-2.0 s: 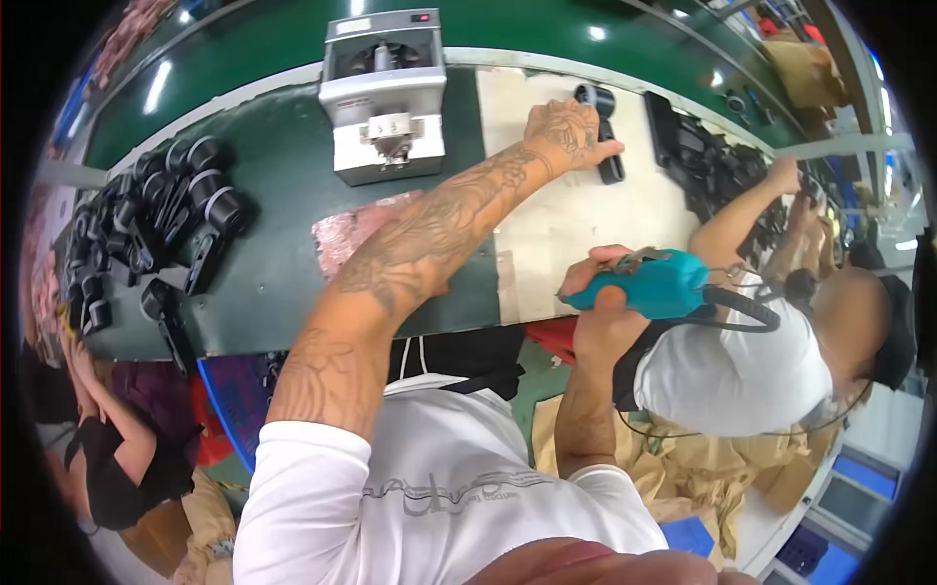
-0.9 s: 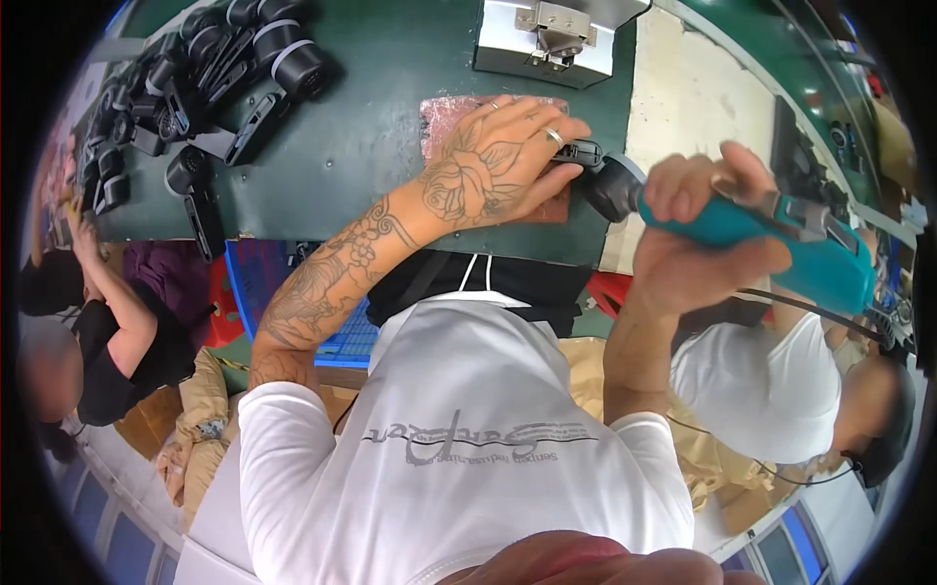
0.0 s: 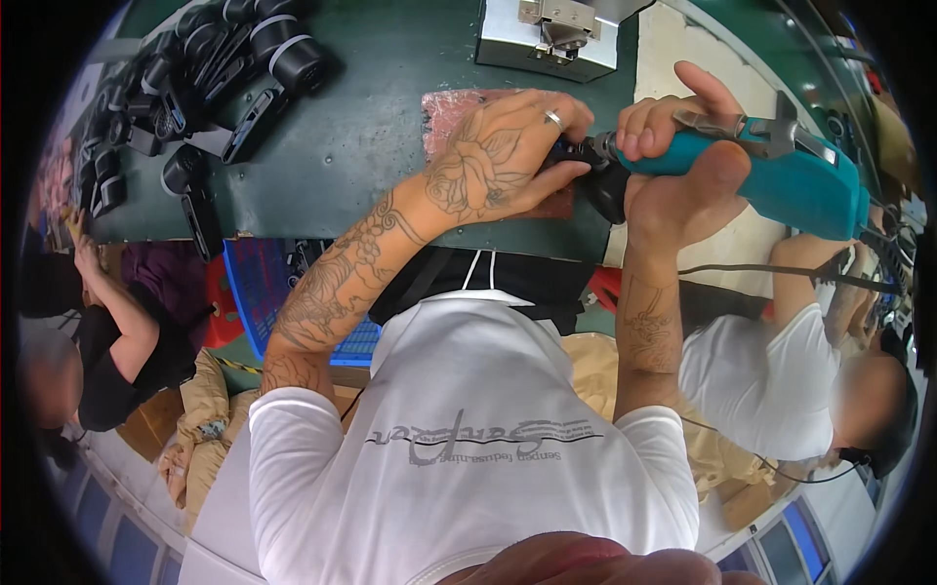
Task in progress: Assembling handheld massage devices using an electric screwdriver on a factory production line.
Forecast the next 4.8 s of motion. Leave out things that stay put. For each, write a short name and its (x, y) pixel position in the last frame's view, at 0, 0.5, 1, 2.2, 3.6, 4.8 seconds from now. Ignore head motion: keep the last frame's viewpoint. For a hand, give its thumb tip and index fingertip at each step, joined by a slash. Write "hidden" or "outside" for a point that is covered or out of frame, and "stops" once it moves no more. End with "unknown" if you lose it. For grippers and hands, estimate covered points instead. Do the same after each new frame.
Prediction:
teal electric screwdriver: (754, 173) (769, 94) outside (697, 71) (709, 123) (751, 25)
black handheld massager: (589, 164) (581, 144) (575, 132) (562, 131) (560, 131) outside
left hand: (584, 170)/(580, 139) (568, 153)/(559, 122) (560, 152)/(564, 113) (563, 151)/(560, 109) (545, 138)/(559, 108) (358, 20)/outside
right hand: (747, 171)/(673, 61) (771, 82)/(675, 27) outside (657, 53)/(616, 52) (671, 108)/(637, 81) (723, 2)/(716, 11)

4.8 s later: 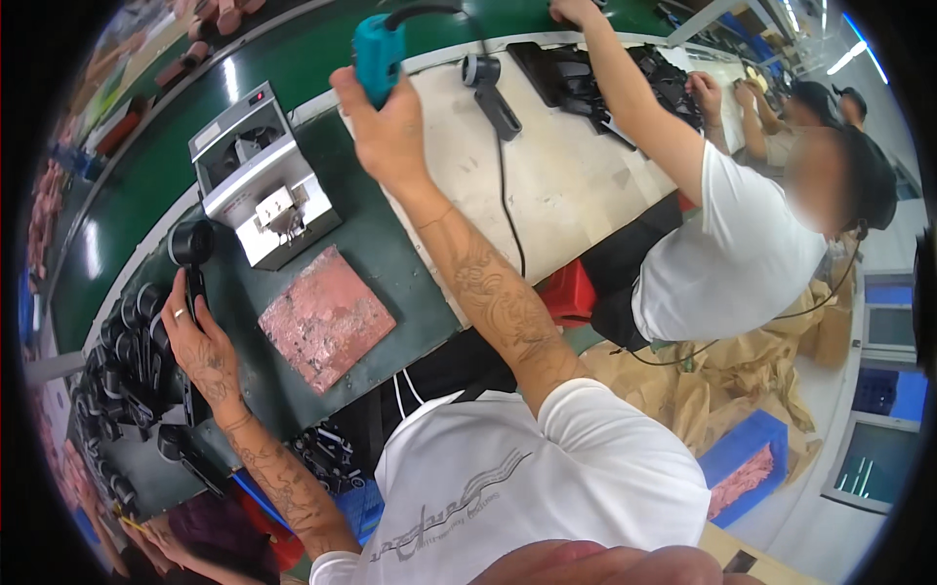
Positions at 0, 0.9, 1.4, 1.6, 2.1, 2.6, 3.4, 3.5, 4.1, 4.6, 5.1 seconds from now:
teal electric screwdriver: (378, 61) (318, 165) (317, 166) (318, 165) (322, 162) (320, 165) (323, 164) (324, 165) (327, 148) (334, 132) (489, 190)
left hand: (195, 298)/(178, 273) (238, 237)/(224, 224) (237, 240)/(223, 226) (236, 243)/(218, 227) (222, 251)/(214, 232) (218, 252)/(214, 235) (220, 252)/(215, 235) (220, 252)/(215, 235) (220, 251)/(224, 251) (187, 228)/(183, 218) (515, 81)/(467, 86)
right hand: (337, 82)/(355, 82) (304, 205)/(311, 150) (305, 207)/(310, 160) (304, 211)/(310, 163) (307, 205)/(315, 153) (306, 205)/(312, 154) (307, 206)/(313, 161) (307, 205)/(314, 160) (311, 188)/(317, 141) (319, 170)/(329, 126) (451, 220)/(459, 176)

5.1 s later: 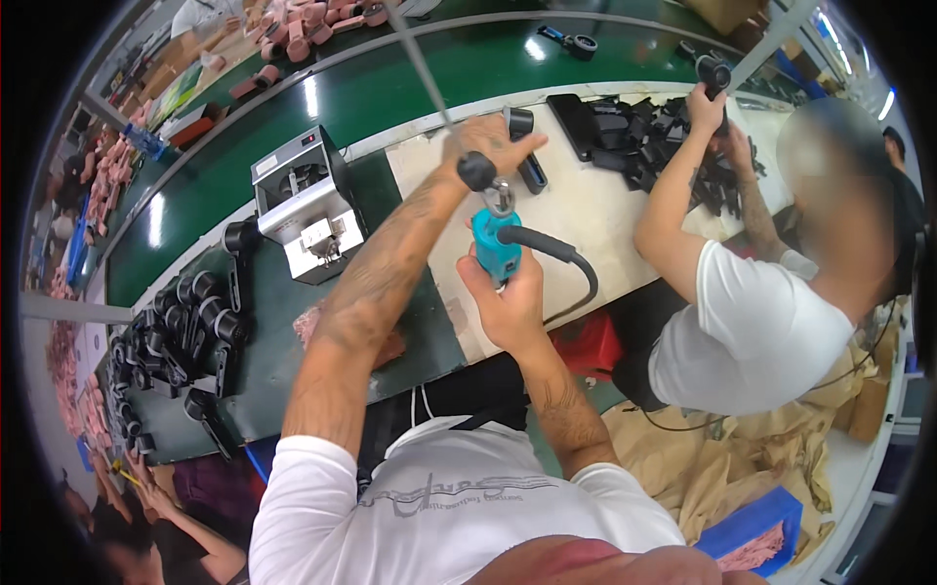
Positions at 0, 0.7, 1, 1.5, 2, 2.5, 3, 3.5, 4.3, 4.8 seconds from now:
teal electric screwdriver: (496, 244) (538, 255) (416, 230) (298, 206) (335, 224) (340, 228) (321, 198) (301, 209) (417, 201) (377, 219)
black handheld massager: (524, 148) (422, 248) (385, 284) (384, 287) (382, 287) (380, 289) (381, 285) (378, 287) (367, 279) (359, 316)
left hand: (543, 139)/(503, 141) (413, 271)/(403, 255) (371, 304)/(364, 284) (380, 310)/(367, 282) (376, 309)/(364, 282) (376, 310)/(364, 285) (373, 308)/(361, 284) (364, 305)/(360, 284) (370, 289)/(363, 264) (369, 322)/(357, 299)
right hand: (457, 267)/(472, 229) (514, 254)/(514, 213) (438, 233)/(385, 225) (274, 227)/(294, 209) (315, 235)/(323, 218) (321, 244)/(335, 235) (294, 208)/(308, 194) (279, 224)/(298, 211) (368, 257)/(370, 249) (346, 237)/(347, 238)

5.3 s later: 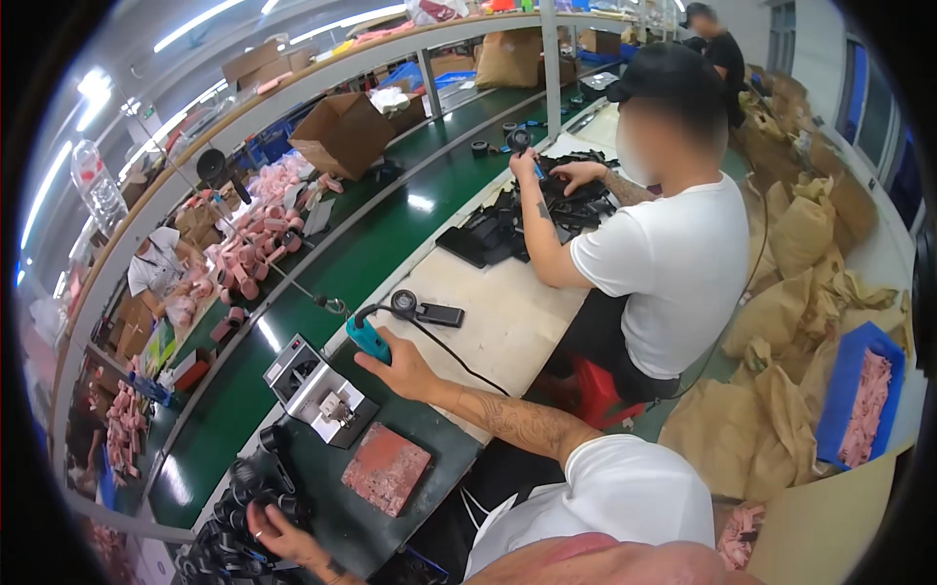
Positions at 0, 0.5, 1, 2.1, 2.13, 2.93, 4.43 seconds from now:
teal electric screwdriver: (369, 341) (363, 345) (344, 330) (369, 369) (370, 370) (352, 364) (459, 345)
black handheld massager: (426, 310) (426, 310) (426, 310) (426, 310) (426, 310) (426, 310) (413, 336)
left hand: (269, 509)/(254, 503) (248, 529)/(229, 524) (270, 444)/(270, 449) (314, 438)/(322, 438) (314, 439)/(322, 440) (294, 436)/(313, 444) (419, 356)/(403, 343)
right hand: (360, 357)/(372, 346) (355, 366)/(360, 351) (333, 347)/(343, 332) (352, 386)/(350, 359) (354, 386)/(349, 357) (342, 382)/(339, 355) (439, 369)/(436, 345)

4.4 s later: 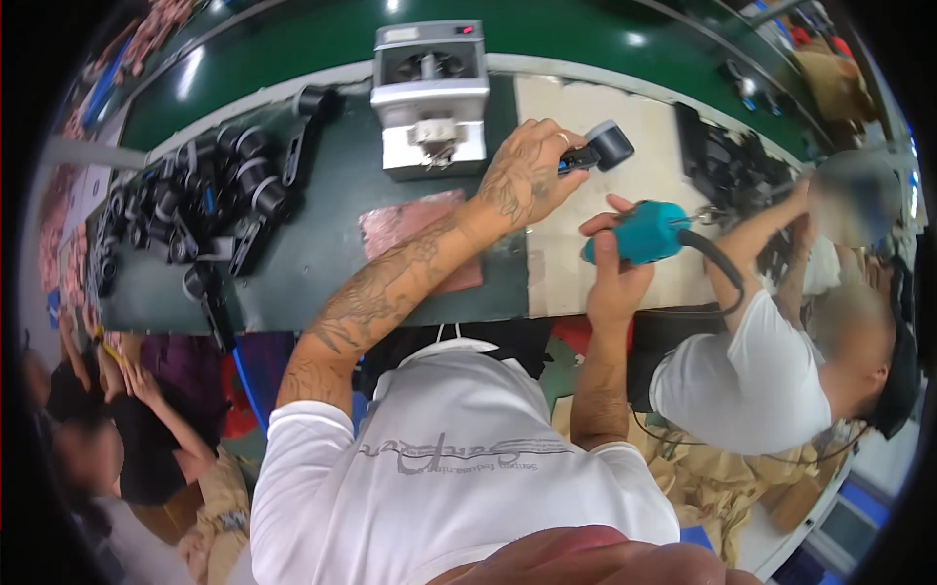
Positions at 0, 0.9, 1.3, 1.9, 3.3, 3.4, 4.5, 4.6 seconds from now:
teal electric screwdriver: (640, 235) (534, 175) (526, 176) (534, 170) (469, 99) (471, 100) (507, 141) (512, 132)
black handheld massager: (591, 151) (476, 213) (476, 212) (469, 211) stops
left hand: (578, 176)/(578, 147) (469, 230)/(462, 206) (470, 231)/(464, 202) (467, 231)/(447, 213) (470, 232)/(457, 199) stops
right hand: (598, 230)/(615, 200) (548, 191)/(491, 143) (551, 186)/(489, 140) (555, 183)/(489, 137) (441, 106)/(439, 89) (443, 106)/(440, 90) (485, 149)/(474, 143) (492, 132)/(479, 130)

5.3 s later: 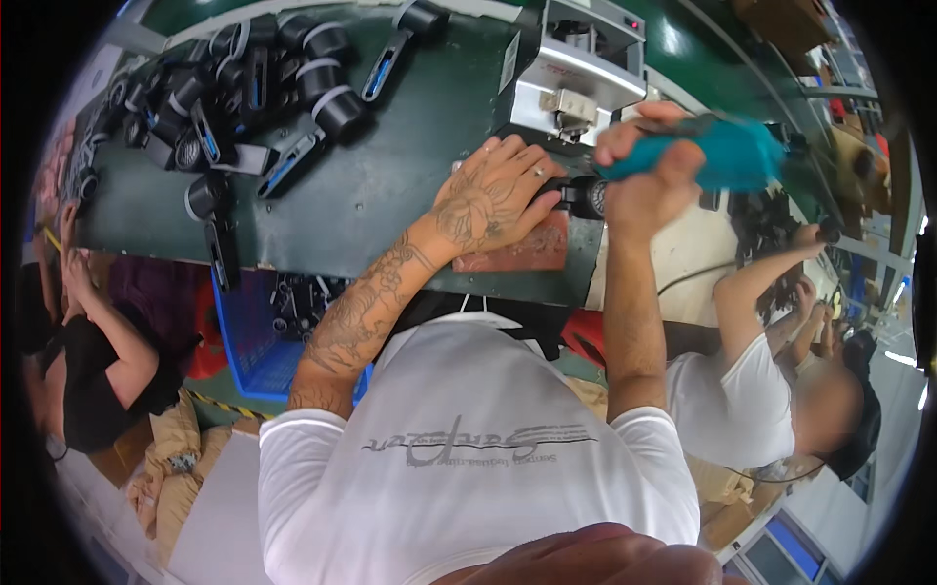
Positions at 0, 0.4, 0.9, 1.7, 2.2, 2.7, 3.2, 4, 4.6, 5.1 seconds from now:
teal electric screwdriver: (695, 152) (692, 205) (680, 204) (710, 271) (688, 261) (692, 282) (703, 291) (721, 285) (699, 119) (703, 157)
black handheld massager: (580, 196) (575, 193) (569, 191) (576, 209) (133, 200) (156, 184) (156, 184) hidden hidden hidden
black handheld massager: (710, 168) (710, 168) (710, 168) (710, 168) (710, 168) (710, 168) (710, 168) (663, 197) (578, 199) (582, 196)
black handheld massager: (214, 221) (214, 221) (214, 221) (214, 221) (214, 221) (192, 205) (225, 196) hidden hidden hidden
left hand: (554, 203)/(555, 180) (553, 197)/(560, 174) (557, 202)/(562, 177) (544, 228)/(553, 192) (144, 196)/(141, 204) (209, 211)/(192, 225) (657, 186)/(639, 153) (646, 206)/(649, 186) (565, 218)/(562, 181) (562, 215)/(562, 177)
right hand: (698, 159)/(644, 112) (702, 219)/(643, 153) (682, 214)/(631, 177) (741, 307)/(696, 228) (707, 288)/(664, 220) (704, 304)/(670, 239) (688, 298)/(682, 244) (716, 280)/(704, 242) (687, 117)/(638, 77) (683, 141)/(640, 113)

